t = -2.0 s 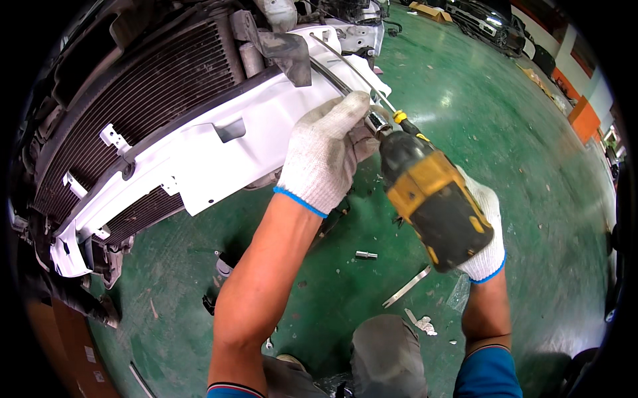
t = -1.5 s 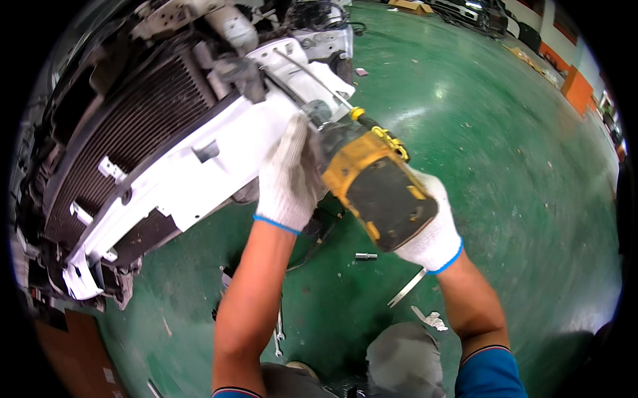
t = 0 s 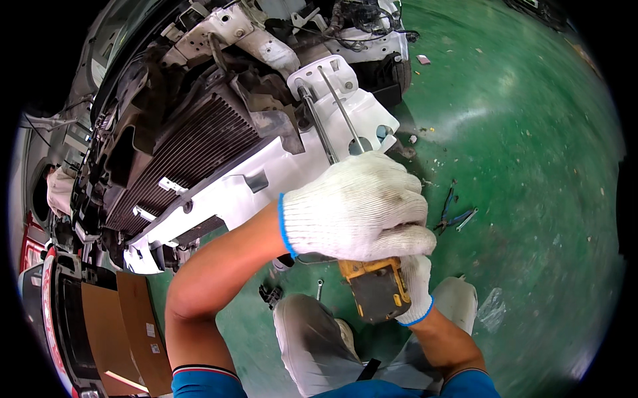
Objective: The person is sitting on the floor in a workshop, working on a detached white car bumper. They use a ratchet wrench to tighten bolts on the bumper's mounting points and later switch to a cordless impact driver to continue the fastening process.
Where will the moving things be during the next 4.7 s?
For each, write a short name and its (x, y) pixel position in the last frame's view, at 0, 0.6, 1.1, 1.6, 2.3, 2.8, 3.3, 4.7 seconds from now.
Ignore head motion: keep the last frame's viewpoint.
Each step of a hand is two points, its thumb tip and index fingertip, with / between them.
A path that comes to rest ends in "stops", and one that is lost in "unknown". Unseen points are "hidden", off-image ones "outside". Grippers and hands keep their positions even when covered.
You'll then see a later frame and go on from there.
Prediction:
yellow and black cordless impact driver with long extension: (371, 273) (382, 288) (376, 267) (376, 264) (374, 266) (372, 271) (382, 274) (380, 261)
long screwdriver with yellow and black handle: (360, 147) (342, 144) (313, 157) (310, 162) (311, 169) (305, 169) (307, 170) (310, 166)
left hand: (413, 243)/(405, 230) (399, 254)/(399, 232) (349, 253)/(356, 234) (343, 262)/(346, 241) (327, 259)/(338, 245) (327, 249)/(333, 243) (328, 254)/(335, 243) (338, 242)/(342, 237)
right hand: (419, 238)/(372, 226) (401, 247)/(368, 245) (369, 268)/(363, 238) (386, 254)/(358, 237) (390, 254)/(361, 237) (390, 252)/(361, 240) (389, 264)/(365, 251) (376, 265)/(379, 244)

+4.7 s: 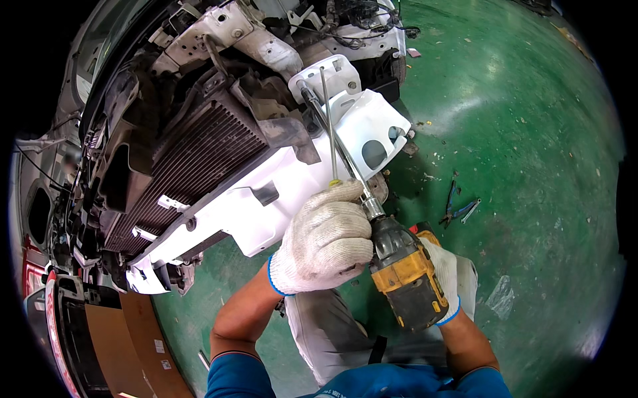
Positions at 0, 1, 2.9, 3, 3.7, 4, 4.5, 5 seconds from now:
yellow and black cordless impact driver with long extension: (401, 264) (392, 255) (395, 251) (395, 249) (391, 237) (393, 236) (395, 233) (472, 263)
long screwdriver with yellow and black handle: (334, 176) (352, 130) hidden hidden hidden hidden hidden hidden
left hand: (363, 252)/(371, 249) (395, 222)/(428, 205) (337, 268)/(335, 246) (348, 259)/(345, 236) (355, 135)/(373, 138) (353, 130)/(372, 136) (357, 135)/(370, 139) (453, 143)/(453, 147)
right hand: (396, 268)/(398, 247) (405, 252)/(387, 235) (407, 249)/(398, 229) (408, 248)/(399, 227) (402, 251)/(402, 224) (411, 256)/(414, 226) (403, 259)/(399, 232) (434, 252)/(439, 231)

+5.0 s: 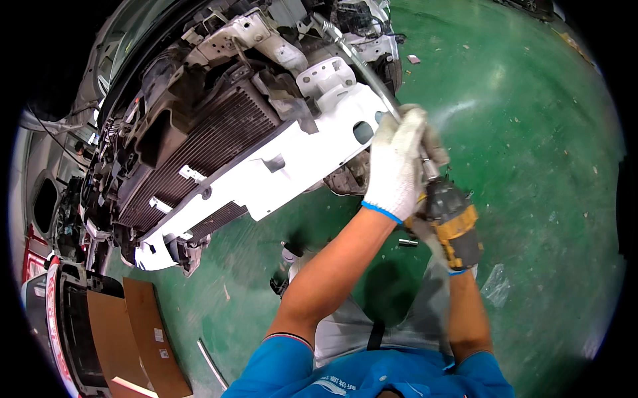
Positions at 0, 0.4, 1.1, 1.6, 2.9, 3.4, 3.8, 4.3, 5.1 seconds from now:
yellow and black cordless impact driver with long extension: (451, 217) (513, 248) (452, 269) (439, 263) (394, 232) (381, 232) (376, 235) stops
left hand: (417, 110)/(422, 117) (502, 209)/(503, 206) (430, 229)/(428, 233) (411, 217)/(411, 219) (370, 177)/(373, 175) (362, 171)/(367, 169) (360, 169)/(365, 172) (357, 173)/(363, 169) (359, 169)/(368, 168)
right hand: (420, 216)/(421, 193) (500, 265)/(498, 240) (430, 296)/(425, 278) (410, 295)/(412, 274) (378, 254)/(385, 224) (375, 253)/(375, 225) (366, 255)/(374, 231) (368, 253)/(376, 228) (369, 245)/(375, 229)

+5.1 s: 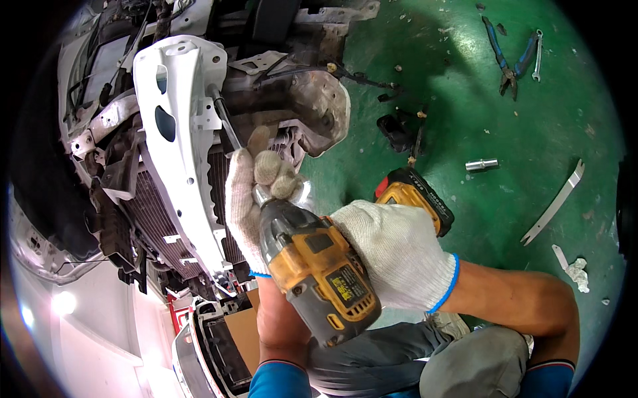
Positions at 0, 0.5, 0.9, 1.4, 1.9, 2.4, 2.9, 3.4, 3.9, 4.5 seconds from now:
yellow and black cordless impact driver with long extension: (305, 257) (308, 251) (318, 242) (452, 258) (423, 254) (520, 278) (561, 213) (526, 176) stops
left hand: (233, 155)/(262, 129) (233, 151)/(262, 130) (243, 149)/(266, 128) (370, 174)/(380, 157) (335, 170)/(350, 156) (461, 217)/(464, 190) (220, 209)/(168, 184) (215, 199)/(156, 176) (217, 207)/(154, 179) (218, 202)/(152, 181)
right hand: (341, 256)/(340, 223) (336, 259)/(336, 222) (339, 260)/(333, 202) (434, 266)/(434, 216) (426, 263)/(417, 215) (490, 296)/(483, 262) (546, 228)/(537, 216) (305, 82)/(307, 76) (216, 87)/(232, 98) (214, 95)/(222, 93)

